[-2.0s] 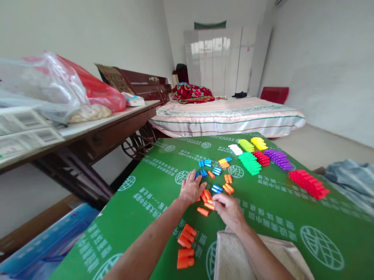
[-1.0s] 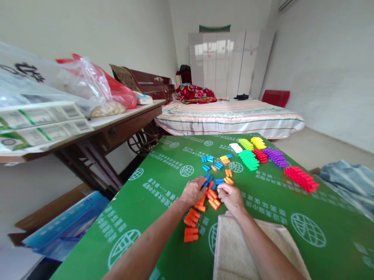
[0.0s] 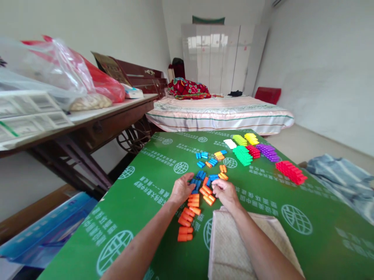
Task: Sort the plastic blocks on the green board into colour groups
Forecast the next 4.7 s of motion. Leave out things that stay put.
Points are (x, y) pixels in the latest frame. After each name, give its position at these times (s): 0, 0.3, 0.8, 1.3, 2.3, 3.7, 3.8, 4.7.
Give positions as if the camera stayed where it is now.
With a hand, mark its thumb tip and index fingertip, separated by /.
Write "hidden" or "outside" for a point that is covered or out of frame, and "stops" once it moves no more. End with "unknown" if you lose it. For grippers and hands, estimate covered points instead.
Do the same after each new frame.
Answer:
blue plastic blocks: (214, 177) (214, 177) (214, 177) (214, 177) (214, 177) (262, 169) (263, 170) (262, 164)
left hand: (197, 182)/(194, 175) (195, 181)/(192, 174) (194, 178)/(191, 174) (202, 178)/(199, 172) (202, 175)/(197, 173) (180, 173)/(178, 172) (177, 174)/(174, 172) (178, 171)/(172, 169)
right hand: (213, 186)/(210, 186) (212, 186)/(209, 185) (212, 185)/(209, 184) (208, 189)/(207, 184) (210, 188)/(207, 187) (259, 172)/(262, 171) (262, 173)/(264, 172) (260, 167)/(263, 167)

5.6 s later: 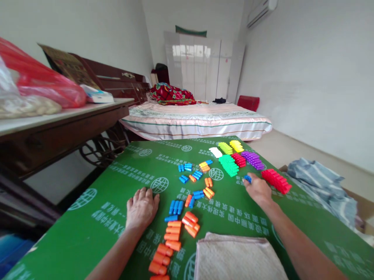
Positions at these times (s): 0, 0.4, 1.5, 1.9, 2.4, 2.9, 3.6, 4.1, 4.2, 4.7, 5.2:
blue plastic block: (209, 163) (209, 164) (209, 168) (249, 175) (257, 183) stops
pair of blue plastic blocks: (188, 167) (188, 167) (188, 167) (188, 167) (188, 167) (188, 167) (188, 167) (188, 167) (188, 167) (187, 169) (202, 174)
right hand: (243, 179)/(246, 176) (207, 171)/(202, 167) (212, 170)/(208, 170) (242, 187)/(240, 178) (256, 185)/(257, 175) (254, 184)/(255, 174) (253, 183)/(254, 175) (208, 179)/(206, 176) (199, 176)/(197, 174) (188, 173)/(185, 171) (203, 178)/(200, 175)

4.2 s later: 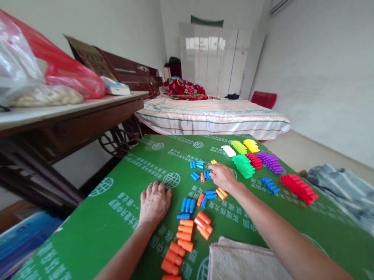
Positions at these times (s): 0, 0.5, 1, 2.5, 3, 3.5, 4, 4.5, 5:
pair of blue plastic blocks: (200, 165) (198, 166) (215, 172) (246, 208) stops
right hand: (212, 174)/(209, 171) (199, 170)/(196, 167) (215, 176)/(212, 173) (274, 200)/(270, 202) (280, 216)/(278, 210) (279, 216)/(272, 208) (279, 214)/(280, 211) (279, 212)/(280, 213) (280, 209)/(277, 202)

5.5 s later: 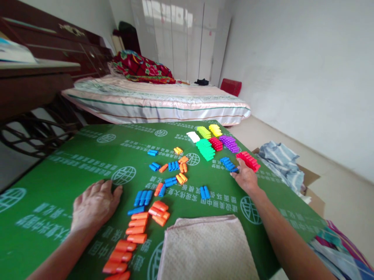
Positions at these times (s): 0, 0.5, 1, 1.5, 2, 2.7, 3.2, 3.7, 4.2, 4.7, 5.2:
pair of blue plastic blocks: (205, 192) (205, 192) (205, 194) (236, 178) (237, 173) (233, 175) (235, 177) (235, 177) (235, 177) (235, 177) hidden
blue plastic block: (162, 191) (162, 191) (162, 191) (162, 191) (162, 191) (162, 191) (164, 194) (165, 197) (175, 198) stops
pair of blue plastic blocks: (171, 182) (171, 182) (171, 182) (171, 182) (171, 182) (171, 182) (171, 182) (171, 182) (171, 182) (169, 189) (222, 165)
right hand: (233, 172)/(238, 159) (232, 172)/(237, 159) (208, 199)/(201, 194) (233, 180)/(237, 169) (235, 175)/(240, 163) (228, 176)/(230, 167) (159, 199)/(162, 197) (163, 202)/(165, 198) (170, 205)/(175, 200) (170, 193)/(170, 190) (218, 168)/(218, 161)

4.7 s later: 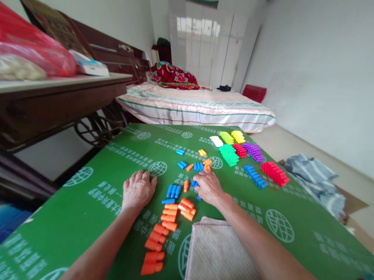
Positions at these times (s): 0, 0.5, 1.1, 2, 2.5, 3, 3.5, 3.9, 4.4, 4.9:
blue plastic block: (199, 198) (199, 198) (199, 198) (199, 198) (199, 194) (242, 178) (251, 174) (257, 172) (257, 173) hidden
pair of blue plastic blocks: (195, 184) (246, 170) (252, 167) (247, 169) (252, 169) stops
right hand: (196, 188)/(195, 186) (242, 173)/(242, 165) (253, 171)/(255, 161) (242, 171)/(241, 164) (197, 199)/(198, 196) (239, 180)/(240, 168) unknown

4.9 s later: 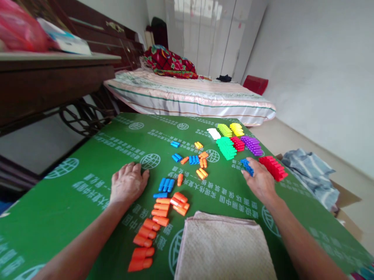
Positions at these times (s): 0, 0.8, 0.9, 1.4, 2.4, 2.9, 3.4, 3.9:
blue plastic block cluster: (167, 184) (161, 191) (172, 190) (220, 190) (248, 195) (250, 198) (238, 193) (236, 190)
right hand: (244, 171)/(245, 160) (162, 191)/(160, 192) (161, 192)/(160, 193) (226, 195)/(217, 193) (259, 205)/(244, 196) (251, 203)/(246, 200) (241, 199)/(235, 196) (239, 196)/(234, 195)

